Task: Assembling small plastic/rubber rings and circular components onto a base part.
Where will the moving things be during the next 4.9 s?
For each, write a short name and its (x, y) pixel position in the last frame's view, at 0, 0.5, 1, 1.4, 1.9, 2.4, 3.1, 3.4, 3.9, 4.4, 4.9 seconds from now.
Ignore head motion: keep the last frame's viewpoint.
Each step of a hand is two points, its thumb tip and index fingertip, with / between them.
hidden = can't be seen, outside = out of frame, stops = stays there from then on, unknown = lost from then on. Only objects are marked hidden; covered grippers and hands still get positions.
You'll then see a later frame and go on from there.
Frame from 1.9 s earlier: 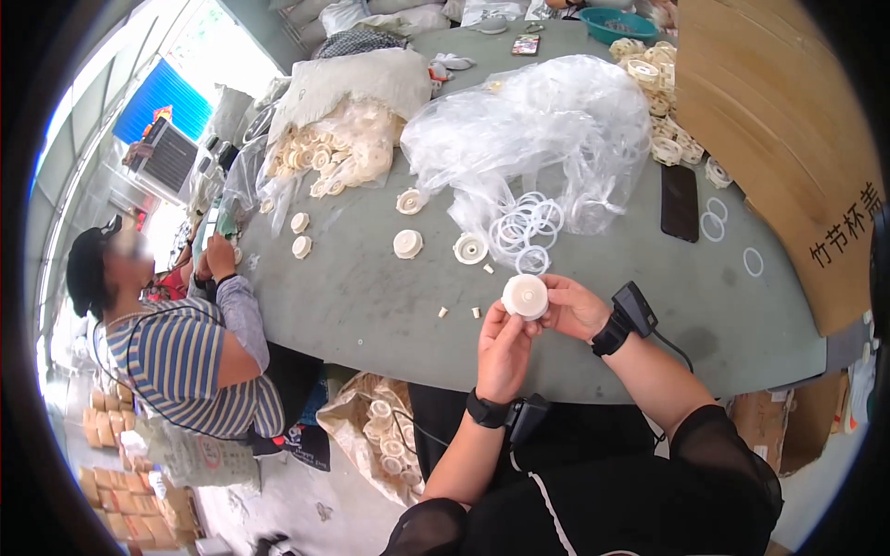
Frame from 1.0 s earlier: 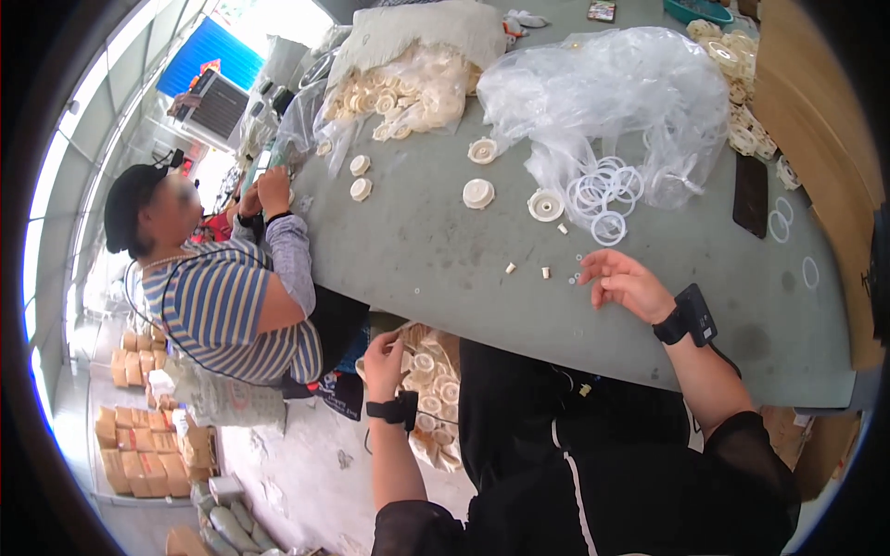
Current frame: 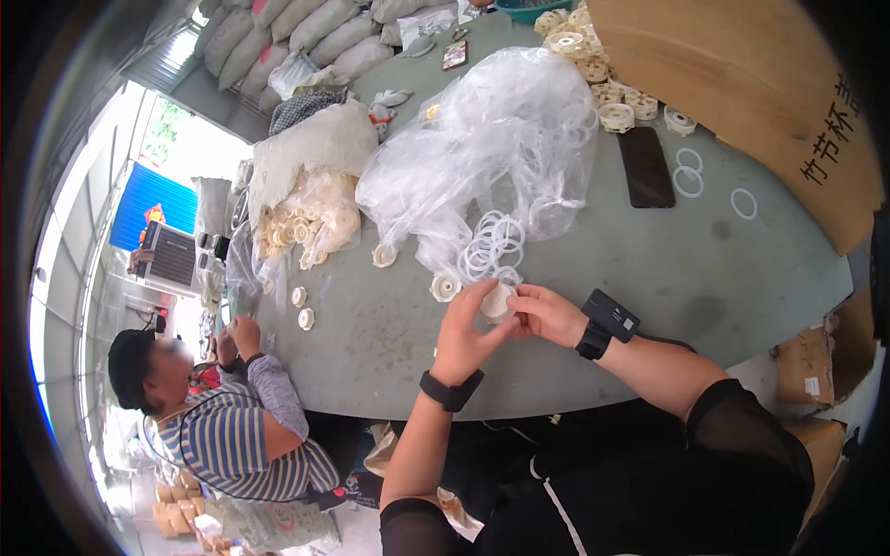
cream plastic lid: (498, 302) (526, 253) (492, 316) (499, 318) (491, 334) (496, 343) (505, 344) (509, 353) (515, 350) (500, 330) (506, 358)
translucent white rubber ring: (508, 279) (499, 288) (490, 314) (509, 321) (498, 332) (503, 339) (512, 340) (515, 349) (521, 346) (506, 326) (511, 355)
left hand: (501, 314)/(491, 283) (488, 286)/(480, 281) (474, 328)/(468, 315) (489, 344)/(482, 326) (478, 344)/(468, 332) (481, 344)/(475, 337) (481, 341)/(494, 335) (482, 344)/(504, 342) (484, 345)/(514, 344) (495, 349)/(500, 334) (479, 347)/(505, 349)
right hand: (512, 297)/(503, 303) (539, 256)/(531, 260) (502, 319)/(492, 318) (517, 316)/(501, 313) (512, 331)/(499, 330) (514, 347)/(503, 341) (519, 322)/(511, 335) (516, 328)/(510, 339) (516, 320)/(512, 334) (520, 309)/(503, 316) (512, 331)/(504, 341)

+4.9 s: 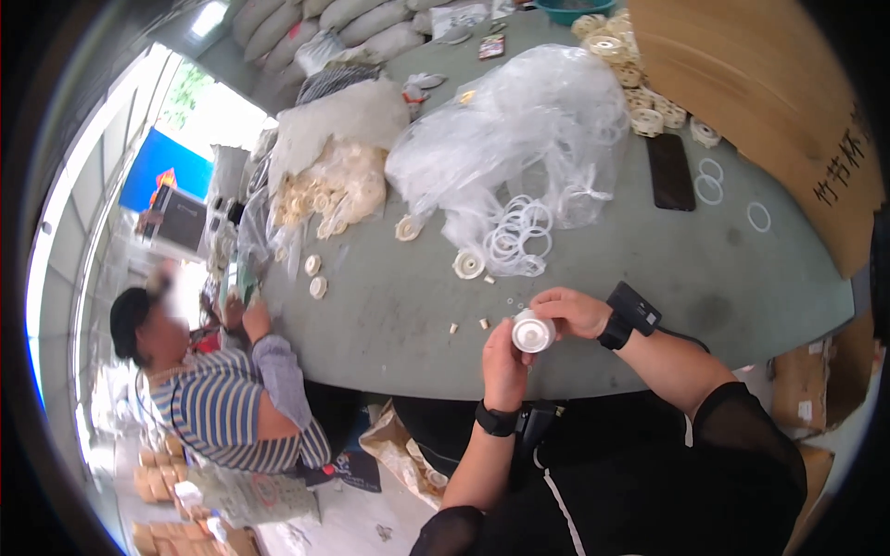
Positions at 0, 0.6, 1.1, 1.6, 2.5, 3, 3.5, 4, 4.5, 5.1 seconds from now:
cream plastic lid: (531, 332) (396, 463) hidden hidden hidden hidden hidden hidden hidden hidden
left hand: (502, 321)/(527, 327) (396, 460)/(388, 461) (418, 550)/(396, 555) outside outside (521, 523)/outside (475, 524)/(458, 513) outside outside (463, 376)/(447, 392)
right hand: (536, 308)/(526, 319) (534, 297)/(524, 309) (548, 290)/(539, 299) (541, 296)/(530, 303) (552, 279)/(541, 287) (552, 282)/(541, 293) (548, 286)/(536, 296) (546, 291)/(535, 302) stops

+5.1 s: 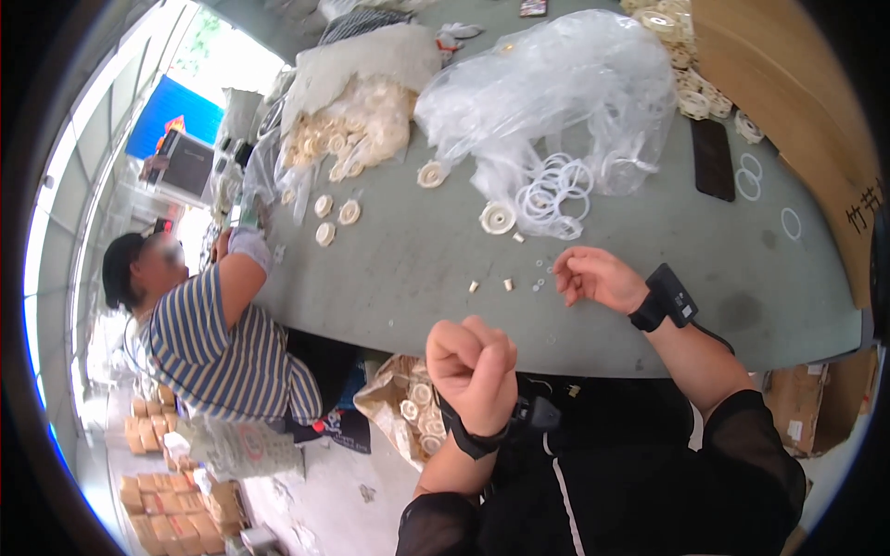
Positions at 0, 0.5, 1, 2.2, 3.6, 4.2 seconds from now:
cream plastic lid: (432, 174) (432, 174) (432, 174) (530, 211) (491, 232) (494, 248)
translucent white rubber ring: hidden hidden hidden hidden (554, 241) (525, 255)
left hand: (491, 346)/(470, 364) (544, 223)/(540, 221) (538, 197)/(538, 185) (544, 206)/(538, 192) (537, 246)/(533, 243) (521, 268)/(515, 262)
right hand: (570, 260)/(557, 270) (576, 237)/(563, 250) (584, 230)/(570, 239) (587, 208)/(572, 209) (548, 228)/(533, 232) (550, 250)/(533, 243)

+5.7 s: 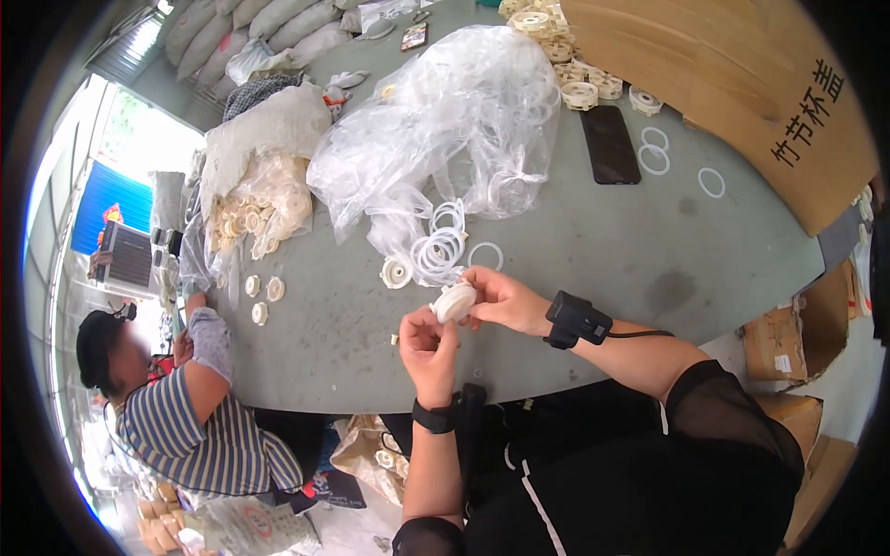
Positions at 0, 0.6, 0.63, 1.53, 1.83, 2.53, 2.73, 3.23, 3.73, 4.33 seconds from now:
cream plastic lid: (453, 302) (451, 299) (451, 299) (463, 323) (463, 328) (450, 303) (450, 305) (329, 446) hidden hidden
translucent white rubber ring: (455, 306) (453, 301) (453, 300) (464, 325) (464, 330) (449, 305) (449, 306) (329, 446) hidden hidden
left hand: (450, 321)/(436, 318) (447, 320)/(435, 311) (447, 319)/(436, 309) (439, 331)/(447, 327) (424, 323)/(455, 325) (436, 323)/(447, 309) (442, 326)/(448, 310) (316, 454)/(323, 449) (362, 450)/(365, 448) (311, 286)/(307, 282)
right hand: (471, 311)/(454, 292) (470, 309)/(449, 286) (470, 308)/(449, 285) (467, 301)/(459, 311) (465, 300)/(460, 319) (473, 312)/(450, 307) (473, 313)/(452, 304) (480, 296)/(458, 298) (491, 265)/(469, 276) (499, 265)/(482, 275)

